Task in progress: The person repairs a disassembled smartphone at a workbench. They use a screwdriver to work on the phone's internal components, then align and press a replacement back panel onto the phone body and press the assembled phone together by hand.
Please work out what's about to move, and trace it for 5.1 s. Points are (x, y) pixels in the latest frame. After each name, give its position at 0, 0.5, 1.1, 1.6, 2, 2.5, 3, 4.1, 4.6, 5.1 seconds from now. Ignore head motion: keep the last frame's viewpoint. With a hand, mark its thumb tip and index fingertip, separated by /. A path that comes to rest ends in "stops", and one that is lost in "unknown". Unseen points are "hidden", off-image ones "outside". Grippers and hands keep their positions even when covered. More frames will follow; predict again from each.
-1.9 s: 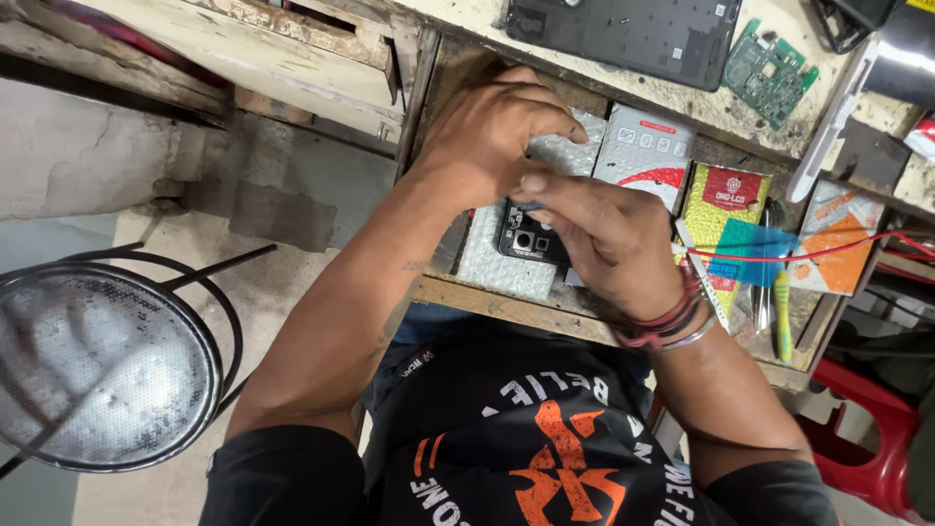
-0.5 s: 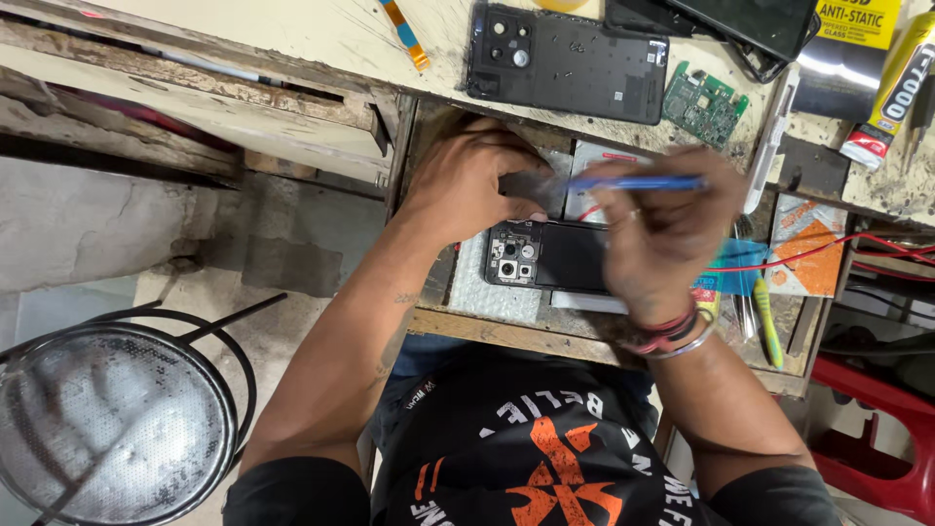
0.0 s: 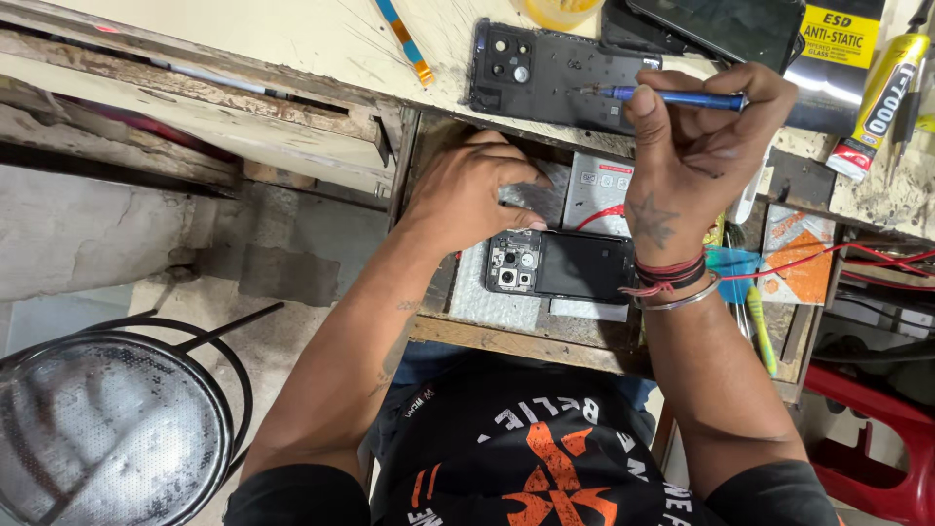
blue precision screwdriver: (669, 96) (646, 175) (623, 182) (620, 186) (656, 206) (591, 261) (554, 273) (563, 268) (676, 207) (658, 89)
left hand: (537, 234)/(543, 185) (547, 220)/(547, 171) (545, 187)/(537, 170) (547, 193)/(539, 172) (543, 221)/(542, 173) (541, 238)/(551, 185) stops
right hand: (640, 91)/(714, 90) (629, 173)/(693, 171) (608, 185)/(662, 180) (601, 189)/(657, 184) (626, 210)/(699, 191) (574, 268)/(614, 228) (558, 283)/(567, 262) (552, 279)/(560, 246) (630, 211)/(705, 184) (627, 96)/(707, 75)

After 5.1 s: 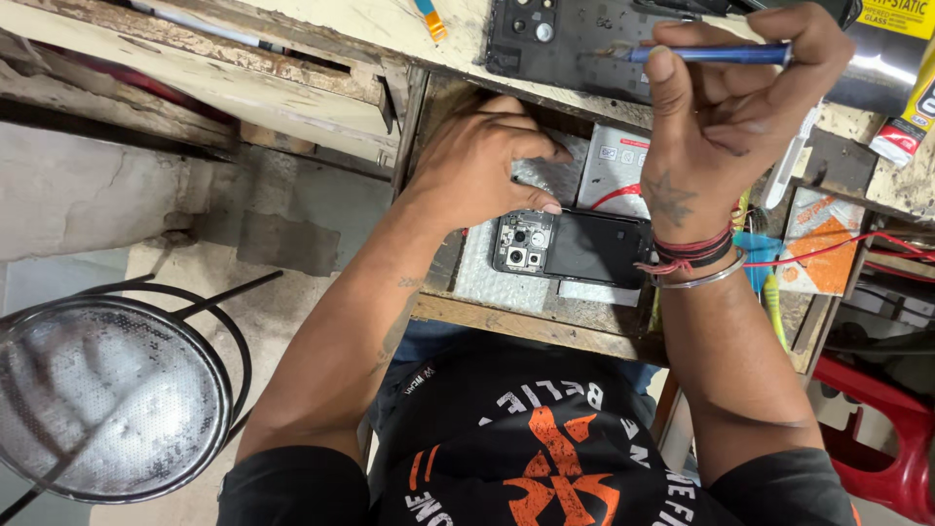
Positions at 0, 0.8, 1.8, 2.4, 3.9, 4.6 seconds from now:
blue precision screwdriver: (698, 54) (657, 153) (643, 168) (585, 209) hidden hidden
left hand: (551, 215)/(561, 159) (562, 186)/(566, 155) (558, 188)/(560, 144) (551, 192)/(560, 151) (546, 209)/(563, 161) (550, 208)/(563, 157)
right hand: (661, 61)/(758, 39) (633, 152)/(705, 136) (619, 167)/(685, 152) (561, 213)/(609, 167) (513, 261)/(505, 234) (520, 260)/(499, 236)

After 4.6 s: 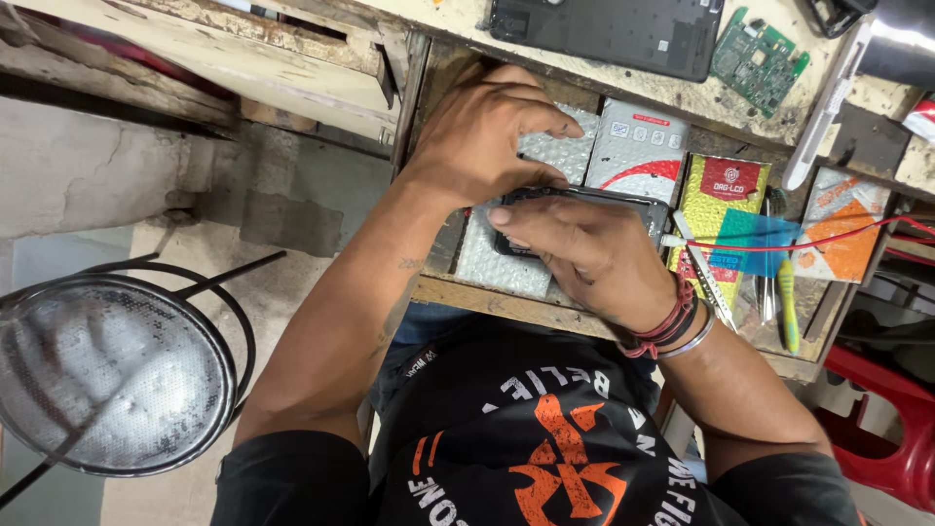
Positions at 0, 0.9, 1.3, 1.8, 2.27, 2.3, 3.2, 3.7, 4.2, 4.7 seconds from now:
blue precision screwdriver: hidden outside (715, 121) (653, 145) (657, 145) (657, 145) (641, 183) (578, 211) (543, 224) hidden
left hand: (558, 186)/(573, 130) (562, 188)/(575, 130) (569, 179)/(576, 122) (571, 157)/(563, 131) (569, 151)/(561, 127) (569, 151)/(561, 127) (560, 183)/(576, 123) (555, 191)/(580, 129) stops
right hand: (526, 240)/(503, 215) outside (682, 114)/(777, 97) (629, 153)/(697, 140) (635, 149)/(704, 138) (636, 148)/(705, 137) (609, 187)/(693, 147) (557, 224)/(592, 172) (550, 240)/(555, 216) (551, 247)/(544, 227)

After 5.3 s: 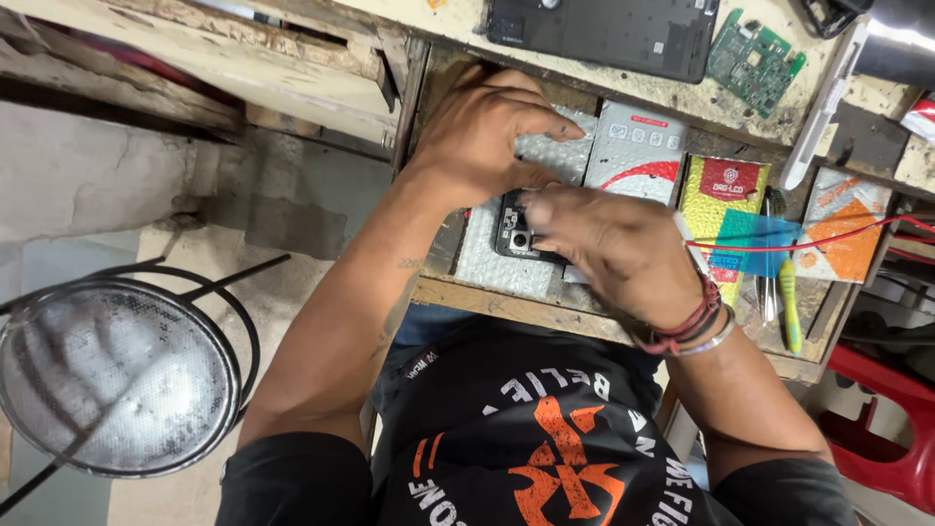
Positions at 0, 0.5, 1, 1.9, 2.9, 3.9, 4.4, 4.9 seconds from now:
blue precision screwdriver: hidden hidden outside (667, 119) (682, 140) (581, 185) (534, 206) (536, 204)
left hand: (554, 192)/(574, 131) (555, 190)/(575, 134) (555, 194)/(572, 138) (571, 158)/(571, 120) (567, 154)/(565, 108) (550, 178)/(571, 128) stops
right hand: (543, 251)/(535, 212) (539, 246)/(533, 208) (703, 6)/outside (643, 121)/(720, 96) (651, 136)/(750, 100) (532, 229)/(528, 199) (530, 218)/(532, 172) (525, 220)/(521, 180)

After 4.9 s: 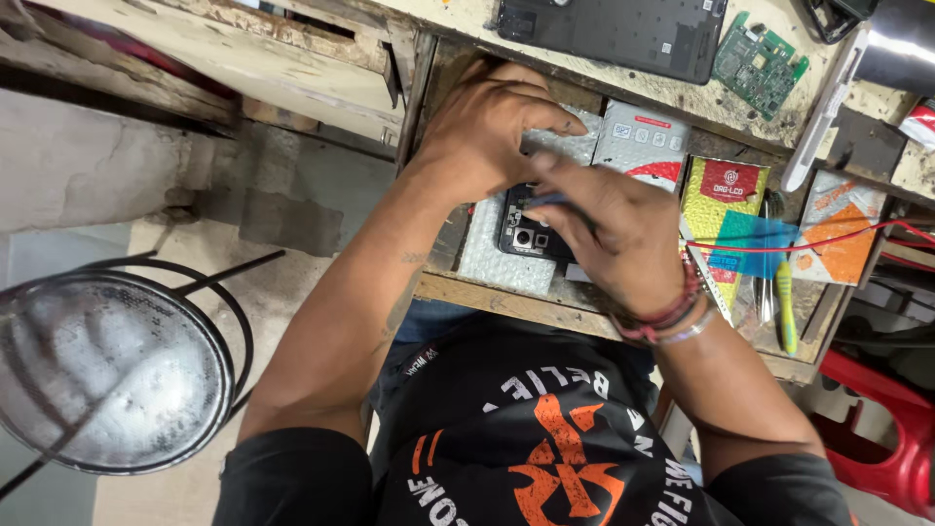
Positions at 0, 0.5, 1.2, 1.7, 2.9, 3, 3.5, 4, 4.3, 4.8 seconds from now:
blue precision screwdriver: (544, 200) (540, 205) outside outside (631, 153) (629, 156) (658, 156) (617, 176) (609, 183) (598, 192)
left hand: (549, 175)/(578, 129) (548, 170)/(578, 128) (560, 186)/(579, 130) (561, 186)/(578, 127) (562, 163)/(554, 133) (564, 161)/(554, 135) (563, 165)/(574, 107) (561, 183)/(577, 124) stops
right hand: (531, 217)/(529, 176) (536, 218)/(531, 175) outside outside (613, 155)/(658, 138) (610, 156)/(658, 140) (638, 158)/(704, 130) (593, 182)/(651, 139) (589, 191)/(641, 148) (573, 200)/(615, 155)

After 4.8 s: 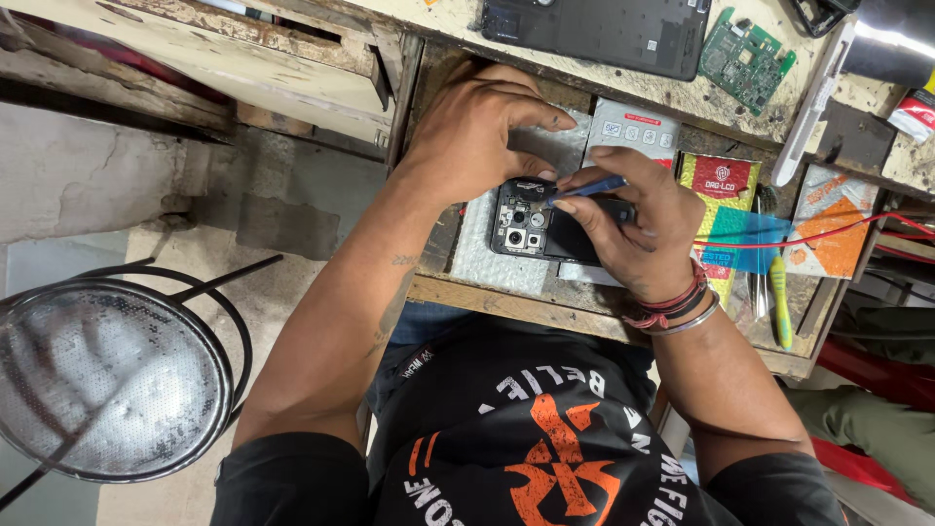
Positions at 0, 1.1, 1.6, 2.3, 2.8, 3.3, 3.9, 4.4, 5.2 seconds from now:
blue precision screwdriver: (587, 188) (543, 206) (555, 202) outside (721, 110) (646, 131) (649, 126) (643, 131) (634, 136)
left hand: (549, 179)/(567, 122) (542, 189)/(567, 125) (541, 185)/(567, 127) (550, 192)/(568, 127) (561, 179)/(569, 115) (562, 152)/(556, 122) (559, 142)/(552, 121) (557, 147)/(549, 123) (558, 151)/(545, 123)
right hand: (563, 197)/(603, 151) (538, 219)/(543, 182) (548, 217)/(562, 168) outside (684, 113)/(779, 101) (623, 138)/(692, 128) (628, 131)/(698, 120) (623, 136)/(692, 126) (614, 138)/(677, 129)

